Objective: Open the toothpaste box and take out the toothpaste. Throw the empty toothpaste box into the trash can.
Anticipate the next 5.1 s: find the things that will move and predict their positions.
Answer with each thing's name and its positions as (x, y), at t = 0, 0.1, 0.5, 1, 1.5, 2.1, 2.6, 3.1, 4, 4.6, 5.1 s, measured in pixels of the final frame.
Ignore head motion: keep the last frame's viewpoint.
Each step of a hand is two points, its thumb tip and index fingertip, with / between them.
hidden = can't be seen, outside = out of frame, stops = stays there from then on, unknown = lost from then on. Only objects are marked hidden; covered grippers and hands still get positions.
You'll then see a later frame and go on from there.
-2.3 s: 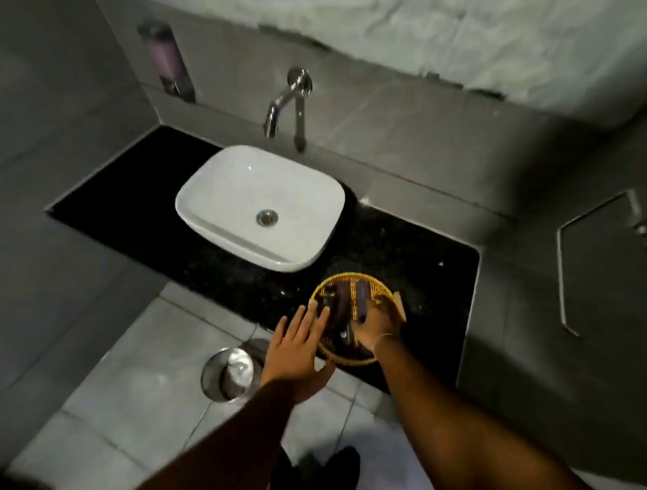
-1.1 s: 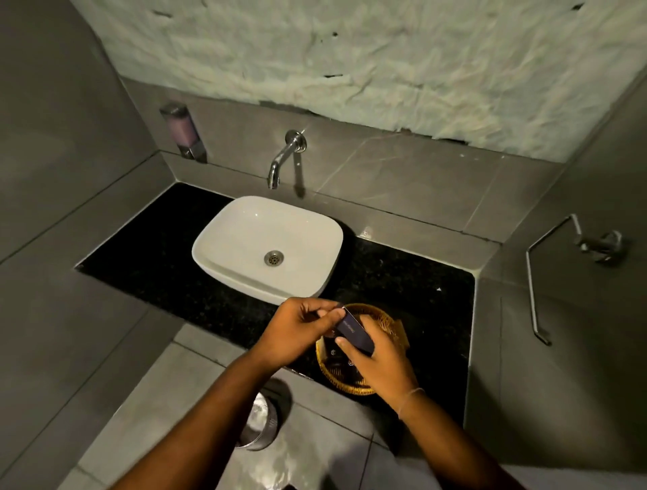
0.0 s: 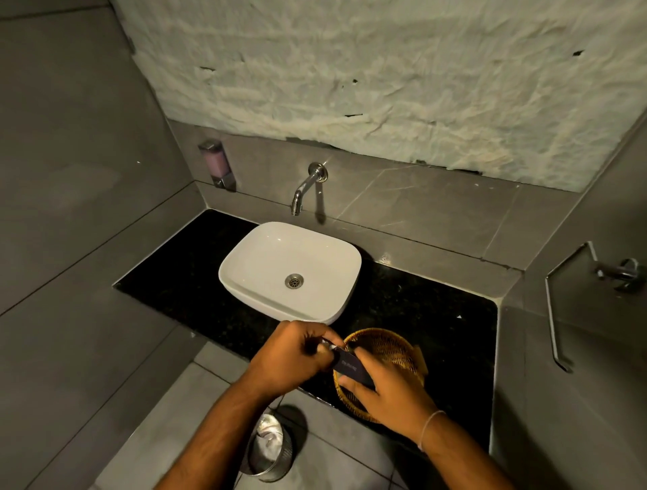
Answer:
long dark cardboard box: (351, 366) (347, 361) (354, 335) (351, 335) (350, 328) (362, 324) (357, 346) (347, 310) (288, 280) (291, 346) (318, 354)
small toothpaste tube: hidden hidden hidden hidden hidden hidden hidden hidden (395, 340) (411, 337) (400, 352)
white toothbrush: hidden hidden hidden hidden hidden hidden hidden hidden (376, 319) (387, 327) (387, 348)
left hand: (326, 351)/(348, 349) (325, 339)/(339, 335) (323, 321)/(335, 318) (341, 320)/(343, 309) (333, 315)/(333, 290) (319, 343)/(320, 334) (356, 366)/(357, 325) (352, 309)/(350, 304) (265, 271)/(272, 269) (296, 304)/(273, 273) (362, 338)/(368, 322)
right hand: (339, 375)/(345, 360) (338, 372)/(345, 358) (339, 343)/(348, 329) (338, 351)/(344, 322) (329, 340)/(326, 314) (399, 281)/(381, 292) (386, 303)/(375, 308) (383, 319)/(364, 326) (391, 334)/(386, 325) (410, 333)/(411, 321) (398, 343)/(397, 335)

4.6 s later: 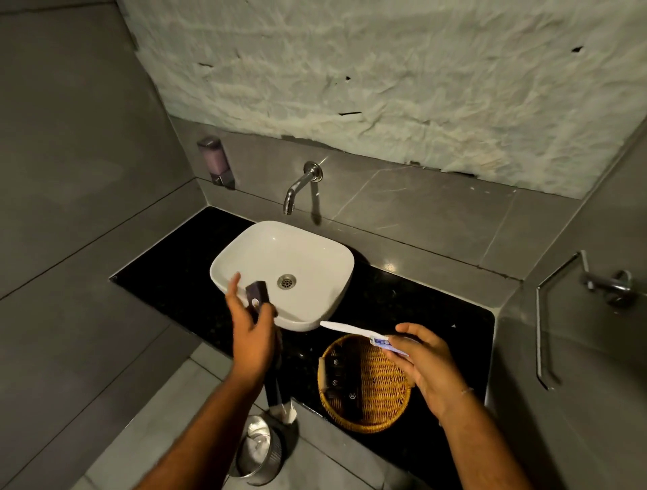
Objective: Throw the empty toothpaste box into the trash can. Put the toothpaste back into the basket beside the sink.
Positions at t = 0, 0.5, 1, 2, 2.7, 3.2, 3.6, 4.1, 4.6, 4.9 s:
long dark cardboard box: (269, 349) (298, 359) (224, 443) (220, 434) (263, 435) stops
small toothpaste tube: (390, 346) (378, 360) (303, 365) (293, 370) (381, 372) (380, 368) (450, 407) (431, 411) (414, 414) (403, 416)
white toothbrush: (366, 333) (364, 355) (286, 367) (279, 369) (365, 379) (363, 368) (427, 402) (420, 405) (389, 367) (383, 373)
left hand: (271, 306)/(249, 272) (339, 344)/(347, 327) (203, 387)/(194, 362) (206, 420)/(205, 412) (360, 378)/(367, 380) (378, 374)/(388, 367) (374, 376)/(378, 373) (368, 379)/(375, 378) (383, 384)/(388, 390) (373, 380)/(378, 390)
right hand: (390, 341)/(392, 329) (377, 351)/(376, 342) (303, 360)/(300, 357) (296, 373)/(292, 368) (382, 370)/(377, 361) (381, 363)/(378, 355) (456, 392)/(449, 381) (424, 412)/(424, 415) (385, 360)/(378, 362) (384, 357)/(390, 352)

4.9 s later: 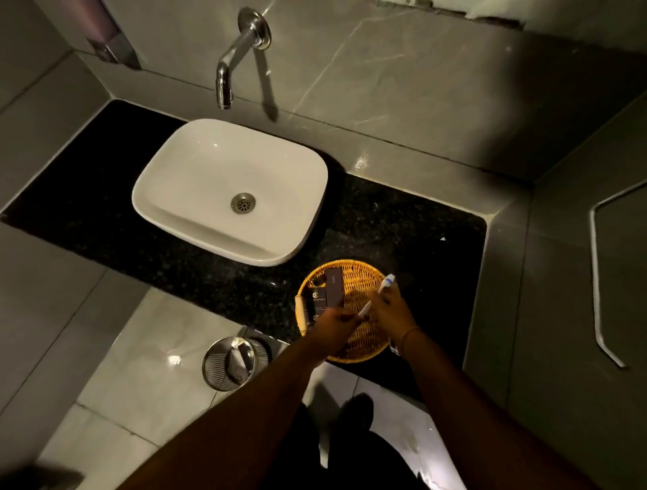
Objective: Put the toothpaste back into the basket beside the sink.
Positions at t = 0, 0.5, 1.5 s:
small toothpaste tube: (393, 348) (383, 332) (364, 303)
white toothbrush: (370, 304) (355, 314) (354, 303)
right hand: (372, 289)/(376, 279) (372, 323)/(369, 304) (367, 316)/(370, 310)

